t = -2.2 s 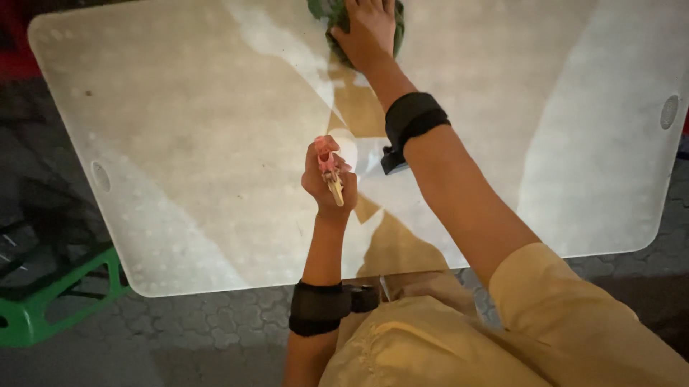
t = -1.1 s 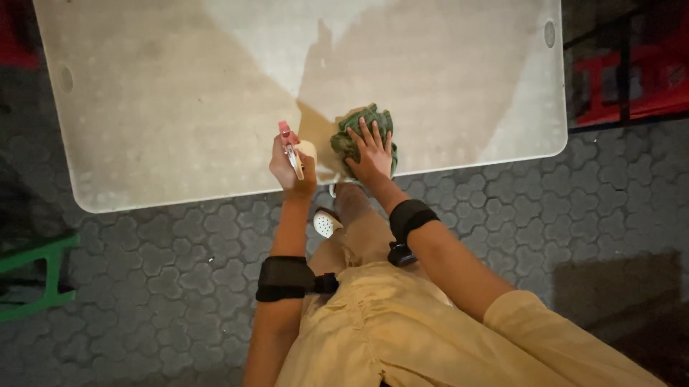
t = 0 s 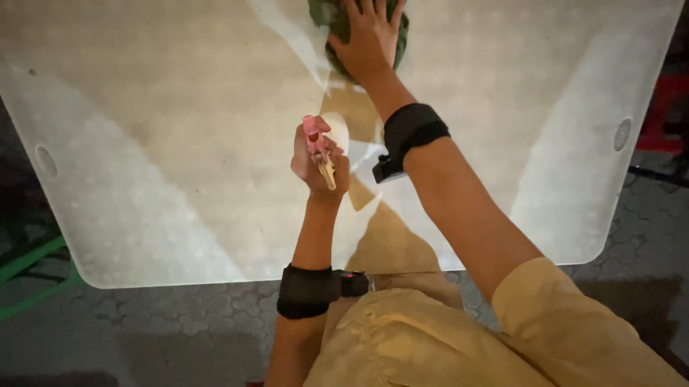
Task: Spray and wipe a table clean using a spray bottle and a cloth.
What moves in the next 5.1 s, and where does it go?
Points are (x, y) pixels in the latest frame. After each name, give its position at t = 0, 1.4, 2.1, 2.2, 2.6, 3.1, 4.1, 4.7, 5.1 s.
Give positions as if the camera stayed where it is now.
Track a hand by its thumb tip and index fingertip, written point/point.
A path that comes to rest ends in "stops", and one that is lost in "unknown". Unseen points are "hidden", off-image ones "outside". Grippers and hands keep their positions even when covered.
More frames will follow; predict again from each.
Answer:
spray bottle with pink nozzle: (324, 145) (332, 268) (352, 170) (354, 156) (357, 145) (355, 221) (367, 255) (394, 154) (407, 144)
green cloth: (364, 30) (410, 228) (404, 47) (401, 26) (398, 17) (437, 128) (442, 200) (431, 28) (426, 2)
left hand: (329, 145)/(325, 129) (340, 267)/(337, 259) (360, 167)/(355, 156) (362, 152)/(352, 131) (361, 144)/(356, 123) (357, 216)/(360, 209) (374, 253)/(373, 244) (405, 151)/(392, 134) (419, 143)/(405, 121)
right hand: (332, 36)/outside (387, 244)/(393, 216) (373, 78)/(382, 26) (369, 50)/outside (368, 34)/outside (409, 151)/(417, 114) (409, 218)/(428, 182) (393, 50)/outside (393, 20)/outside

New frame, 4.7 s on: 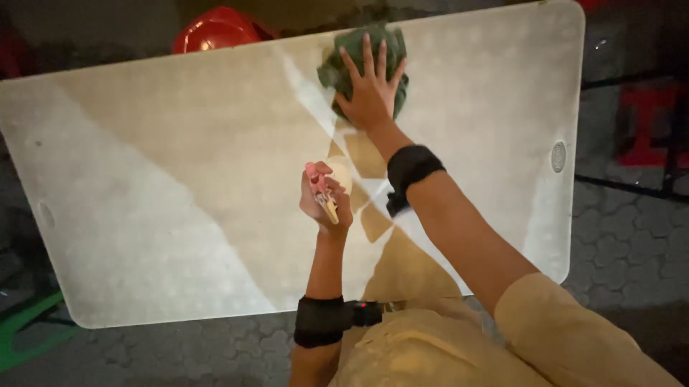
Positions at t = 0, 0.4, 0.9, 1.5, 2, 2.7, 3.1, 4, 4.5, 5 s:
spray bottle with pink nozzle: (328, 185) (334, 176) (336, 220) (362, 306) (366, 267) (370, 188) (372, 195) (407, 300) (413, 294) (414, 223)
green cloth: (365, 73) (358, 52) (403, 153) (438, 256) (426, 208) (396, 50) (409, 76) (453, 259) (453, 249) (444, 136)
left hand: (337, 182)/(325, 167) (345, 174)/(331, 156) (327, 209)/(334, 205) (370, 305)/(365, 298) (370, 265)/(367, 254) (375, 186)/(371, 173) (379, 196)/(375, 183) (414, 301)/(410, 297) (417, 294)/(416, 286) (417, 218)/(417, 210)
right hand: (336, 94)/(343, 47) (334, 70)/(337, 28) (381, 175)/(385, 141) (417, 275)/(421, 247) (403, 219)/(403, 192) (378, 45)/(374, 25) (392, 84)/(387, 63) (437, 267)/(435, 251) (428, 261)/(433, 235) (422, 148)/(423, 120)

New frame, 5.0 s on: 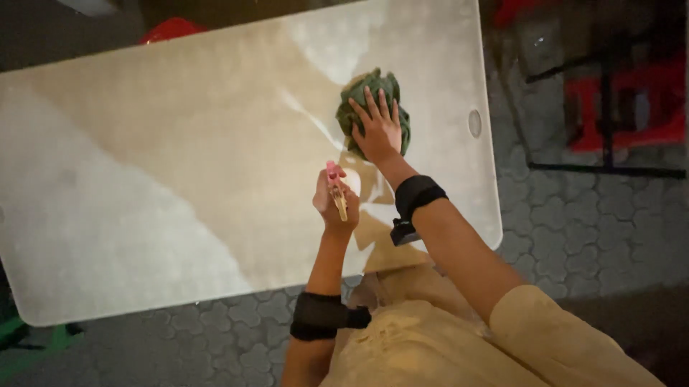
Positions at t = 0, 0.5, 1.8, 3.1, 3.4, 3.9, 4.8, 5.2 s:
spray bottle with pink nozzle: (340, 188) (343, 136) (334, 241) (356, 118) (354, 123) (373, 194) (387, 208) (391, 148)
green cloth: (372, 114) (355, 37) (423, 229) (387, 31) (396, 56) (437, 177) (438, 171) (415, 70)
left hand: (342, 183)/(342, 176) (349, 137)/(341, 115) (341, 243)/(335, 234) (358, 112)/(357, 102) (361, 121)/(358, 114) (379, 195)/(376, 184) (386, 203)/(388, 193) (396, 142)/(392, 137)
right hand: (355, 127)/(350, 99) (337, 40)/(330, 13) (407, 243)/(405, 222) (370, 40)/(366, 7) (381, 68)/(378, 39) (422, 188)/(420, 164) (420, 184)/(419, 154) (395, 88)/(392, 54)

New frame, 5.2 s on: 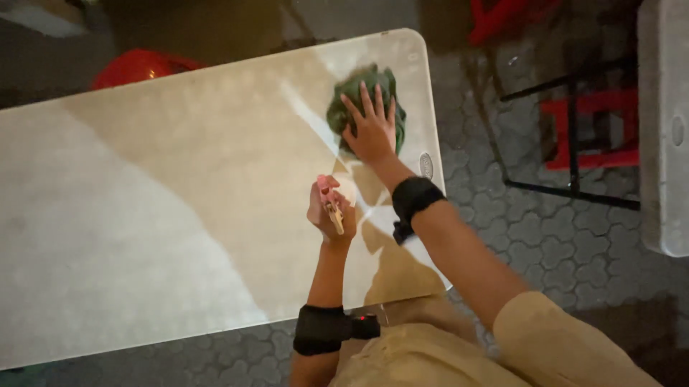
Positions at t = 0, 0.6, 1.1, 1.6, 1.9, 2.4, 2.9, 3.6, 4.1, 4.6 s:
spray bottle with pink nozzle: (335, 200) (332, 164) (336, 200) (345, 265) (343, 266) (351, 227) (352, 181) (344, 224) (321, 273) (314, 222)
green cloth: (367, 111) (354, 73) (389, 160) (418, 245) (423, 250) (417, 143) (401, 54) (409, 162) (408, 255) (392, 163)
left hand: (339, 194)/(336, 189) (340, 162)/(332, 151) (344, 200)/(341, 190) (354, 266)/(348, 256) (351, 264)/(347, 253) (354, 223)/(351, 211) (357, 187)/(353, 165) (346, 214)/(348, 206) (324, 271)/(322, 253) (317, 216)/(316, 209)
right hand: (349, 128)/(343, 96) (335, 87)/(330, 56) (372, 176)/(370, 149) (398, 259)/(401, 235) (396, 260)/(421, 228) (393, 146)/(411, 117) (377, 54)/(386, 20) (386, 179)/(385, 154) (385, 262)/(395, 240) (366, 179)/(372, 148)

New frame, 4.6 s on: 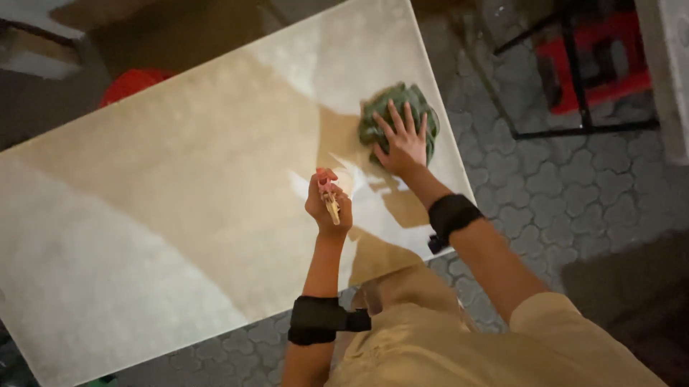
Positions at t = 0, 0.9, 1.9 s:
spray bottle with pink nozzle: (333, 191) (319, 171) (305, 260)
green cloth: (398, 125) (365, 84) (388, 208)
left hand: (335, 184)/(333, 178) (320, 169)/(314, 154) (308, 256)/(298, 241)
right hand: (375, 147)/(375, 114) (358, 118)/(335, 93) (370, 227)/(365, 195)

